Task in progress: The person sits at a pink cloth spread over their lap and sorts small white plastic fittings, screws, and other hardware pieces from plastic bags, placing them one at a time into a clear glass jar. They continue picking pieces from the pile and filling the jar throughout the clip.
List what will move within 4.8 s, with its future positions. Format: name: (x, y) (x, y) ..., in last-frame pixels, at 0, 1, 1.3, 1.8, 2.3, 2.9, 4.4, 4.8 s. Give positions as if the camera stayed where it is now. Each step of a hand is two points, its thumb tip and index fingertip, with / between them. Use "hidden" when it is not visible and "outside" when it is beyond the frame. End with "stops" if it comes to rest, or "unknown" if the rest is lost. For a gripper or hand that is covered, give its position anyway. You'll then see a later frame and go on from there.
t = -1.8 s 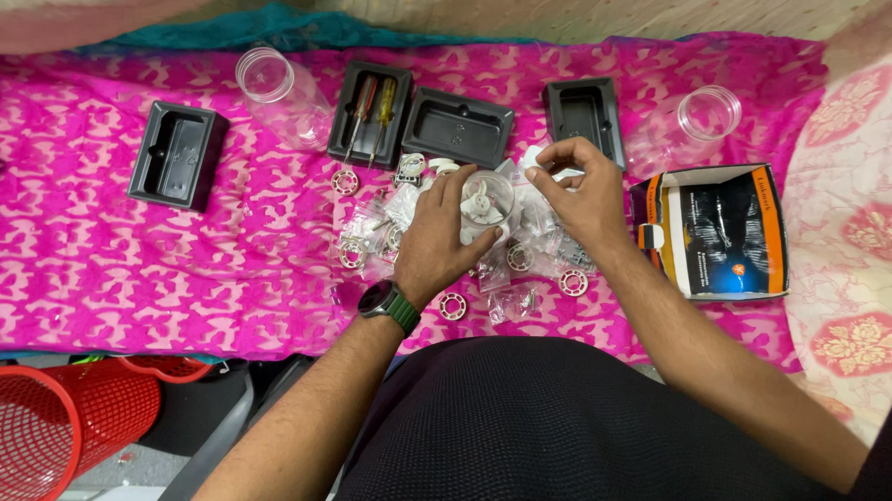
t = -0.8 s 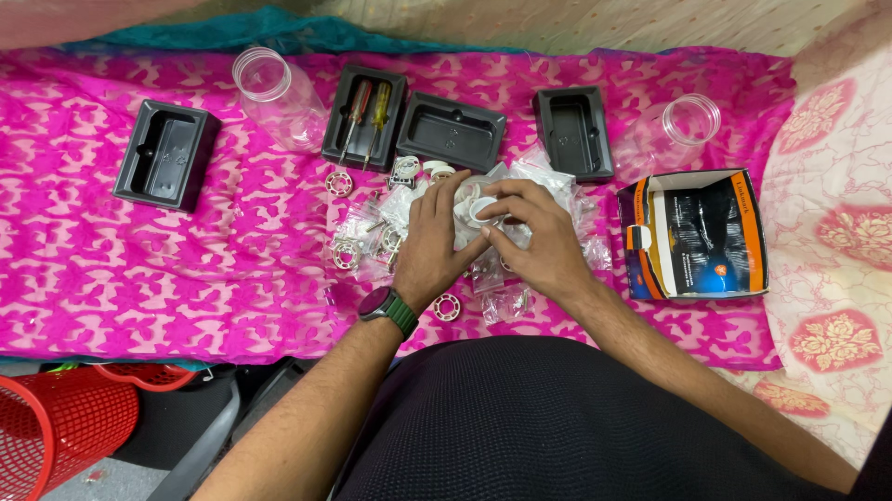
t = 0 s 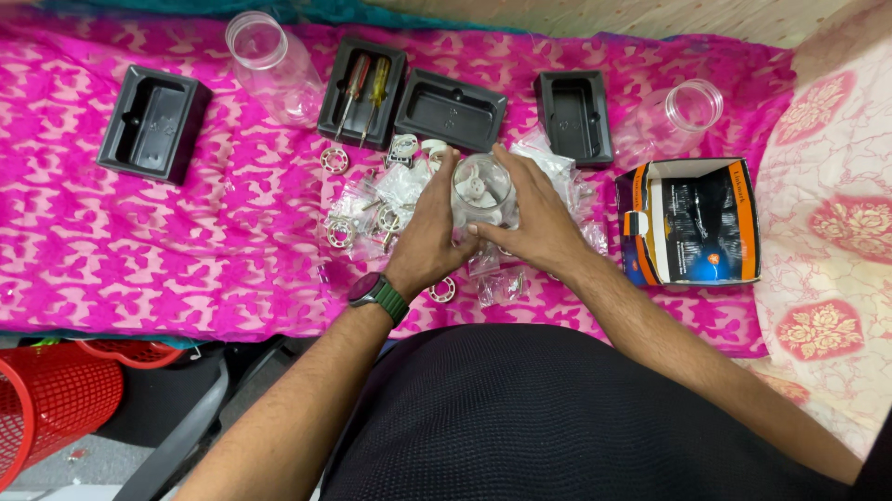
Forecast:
clear jar with white fittings: (479, 191) (469, 187) (467, 201) (442, 196) (323, 182) (331, 190) (324, 195) (319, 199)
left hand: (481, 233)/(446, 146) (391, 247)/(377, 208) (414, 252)/(390, 212) (466, 239)/(394, 153) (366, 202)/(281, 173) (370, 215)/(290, 179) (365, 220)/(281, 184) (361, 221)/(273, 189)
right hand: (474, 232)/(497, 148) (477, 218)/(505, 150) (472, 232)/(496, 163) (442, 238)/(464, 155) (489, 237)/(497, 202) (407, 232)/(414, 165) (406, 243)/(388, 195) (413, 246)/(394, 200)

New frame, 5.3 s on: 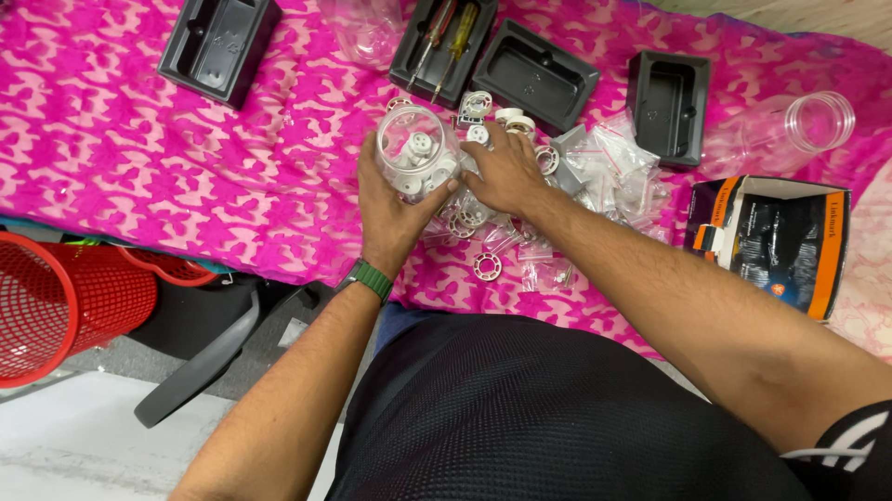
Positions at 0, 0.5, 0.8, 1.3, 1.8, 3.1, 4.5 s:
clear jar with white fittings: (418, 152) (437, 153) (468, 148) (473, 151) (476, 152) (515, 136) (561, 175)
round white plastic fitting: (477, 135) (507, 112) (485, 146) hidden hidden hidden hidden
round white plastic fitting: hidden hidden hidden hidden hidden (603, 159) (568, 160)
left hand: (453, 186)/(370, 132) (466, 192)/(392, 117) (490, 193)/(429, 107) (495, 193)/(433, 112) (498, 196)/(434, 114) (539, 183)/(474, 103) (571, 226)/(533, 127)
right hand: (463, 179)/(463, 146) (493, 157)/(492, 128) (505, 188)/(505, 173) (526, 168)/(508, 139) (506, 183)/(511, 148) (622, 141)/(587, 152) (578, 211)/(617, 123)

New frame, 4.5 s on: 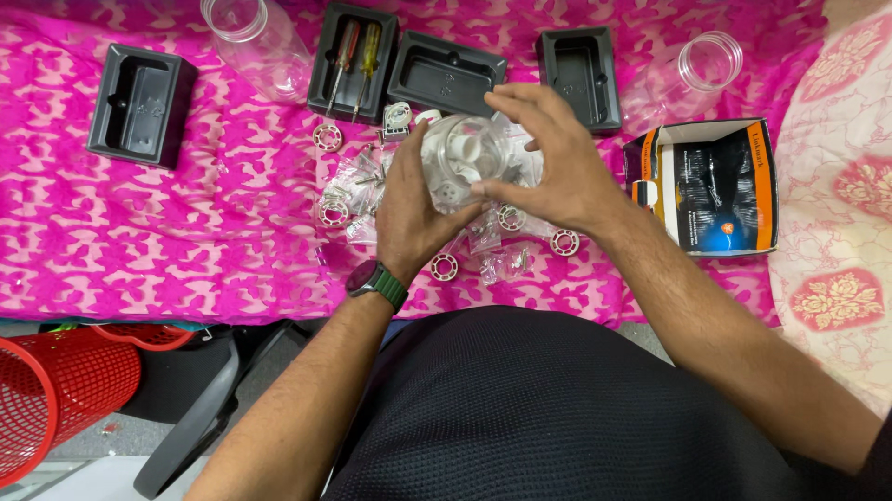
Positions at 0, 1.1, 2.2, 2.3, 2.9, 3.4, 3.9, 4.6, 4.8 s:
clear jar with white fittings: (461, 161) (556, 176) (532, 179) (530, 181) (467, 183) (380, 149) (405, 152) stops
round white plastic fitting: hidden hidden hidden (371, 169) (478, 183) hidden hidden hidden hidden
left hand: (486, 209)/(420, 121) (414, 199)/(409, 181) (379, 183)/(382, 162) (371, 171)/(367, 154) (482, 237)/(421, 149) (423, 185)/(346, 142) (444, 191)/(375, 144) stops
right hand: (479, 195)/(490, 101) (552, 208)/(589, 132) (532, 211)/(562, 137) (530, 213)/(559, 139) (464, 221)/(476, 136) (523, 214)/(528, 191) (512, 242)/(532, 181) (521, 186)/(532, 126) (531, 185)/(529, 148)

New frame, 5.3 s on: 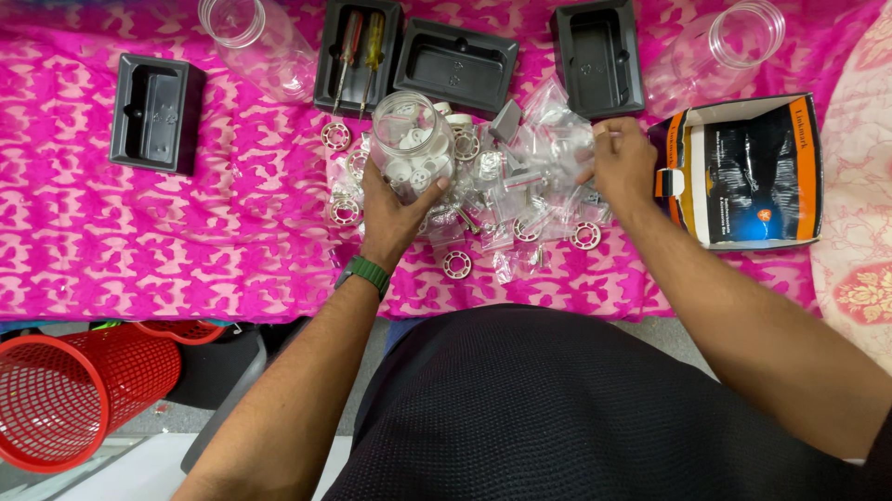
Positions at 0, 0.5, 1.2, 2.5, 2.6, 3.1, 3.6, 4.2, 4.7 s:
clear jar with white fittings: (411, 143) (411, 142) (412, 145) (456, 164) (458, 166) (477, 151) (471, 154) (468, 152) (459, 153)
black plastic tray: (596, 58) (596, 58) (596, 58) (596, 58) (596, 58) (596, 58) (602, 64) (606, 95) (617, 125)
round white plastic fitting: hidden (569, 138) (556, 136) (484, 163) (473, 159) hidden hidden hidden hidden
round white plastic fitting: hidden (550, 109) (547, 110) (460, 160) hidden hidden hidden hidden hidden
left hand: (444, 184)/(390, 145) (445, 186)/(387, 144) (445, 188)/(385, 148) (466, 209)/(408, 135) (471, 210)/(412, 136) (498, 202)/(436, 134) (493, 205)/(433, 140) (492, 204)/(424, 144) (482, 204)/(418, 145)
right hand: (597, 131)/(598, 129) (565, 148)/(576, 131) (549, 149)/(546, 97) (476, 173)/(478, 110) (477, 171)/(479, 109) (480, 184)/(510, 97) (561, 143)/(595, 95) (575, 168)/(592, 138) (585, 175)/(608, 158)

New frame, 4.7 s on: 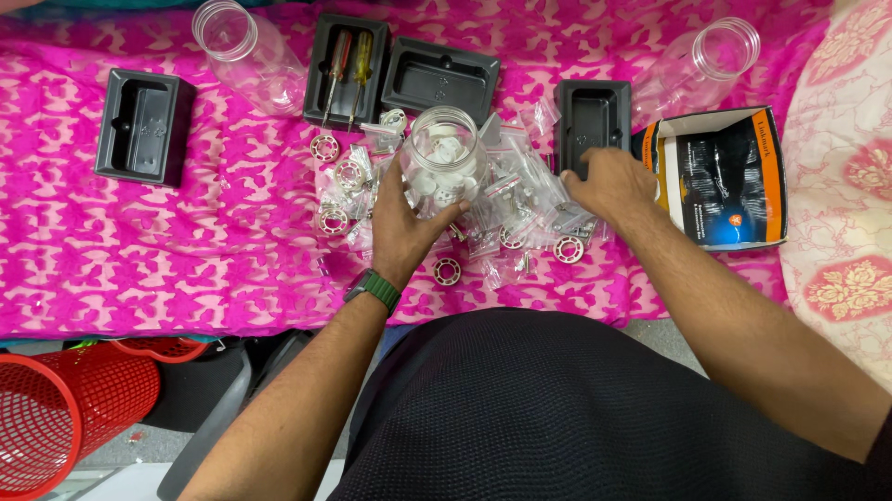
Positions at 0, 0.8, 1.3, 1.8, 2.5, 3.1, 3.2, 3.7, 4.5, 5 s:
clear jar with white fittings: (443, 157) (489, 120) (539, 35) (542, 24) (570, 76) stops
bunch of clear zip bags: hidden hidden (532, 174) (532, 174) (532, 174) (526, 173) (520, 170) (569, 142) (558, 147) (558, 147)
bunch of clear bags of hardware: hidden hidden hidden hidden hidden hidden hidden hidden (508, 171) (496, 155)
left hand: (467, 206)/(404, 151) (497, 179)/(431, 109) (451, 218)/(424, 167) (447, 232)/(432, 171) (454, 232)/(441, 173) (488, 225)/(515, 203) (479, 214)/(497, 203) (423, 195)/(436, 167) (473, 216)/(471, 185) (471, 165)/(465, 159)
right hand: (564, 180)/(585, 163) (482, 161)/(514, 75) (546, 54)/outside (542, 40)/outside (529, 204)/(550, 158) (540, 222)/(544, 173) (539, 220)/(540, 181) (572, 154)/(578, 149) (619, 159)/(618, 135) (578, 233)/(599, 200)

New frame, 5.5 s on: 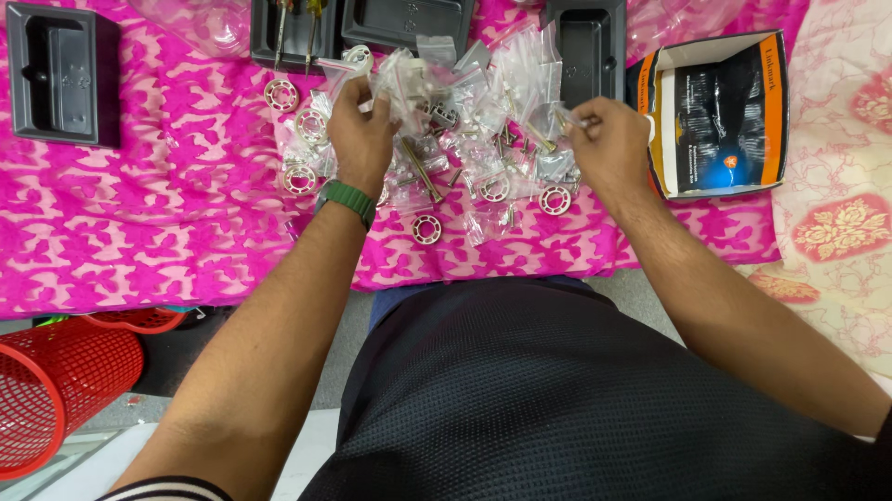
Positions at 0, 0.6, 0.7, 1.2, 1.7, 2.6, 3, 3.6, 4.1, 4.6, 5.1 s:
bunch of clear bags of hardware: (410, 89) (404, 97) (407, 98) (383, 119) (376, 113) (324, 87) (342, 105) (448, 117) (398, 105) (416, 118) (445, 106)
white ring bearing: hidden hidden hidden hidden hidden hidden hidden hidden (401, 99) (447, 109) (508, 110)
left hand: (385, 92)/(374, 77) (411, 139)/(382, 66) (403, 143)/(401, 80) (371, 149)/(373, 132) (443, 157)/(392, 90) (316, 93)/(300, 85) (322, 111)/(333, 94) (443, 113)/(437, 78) (388, 99)/(379, 90) (426, 108)/(417, 94) (437, 101)/(422, 68)
right hand: (572, 130)/(575, 121) (501, 130)/(496, 111) (500, 137)/(496, 121) (505, 152)/(501, 138) (490, 176)/(486, 161) (497, 175)/(492, 162) (492, 172)/(489, 159) (470, 101)/(466, 107) (486, 107)/(501, 74) (443, 125)/(453, 101) (506, 104)/(512, 91)

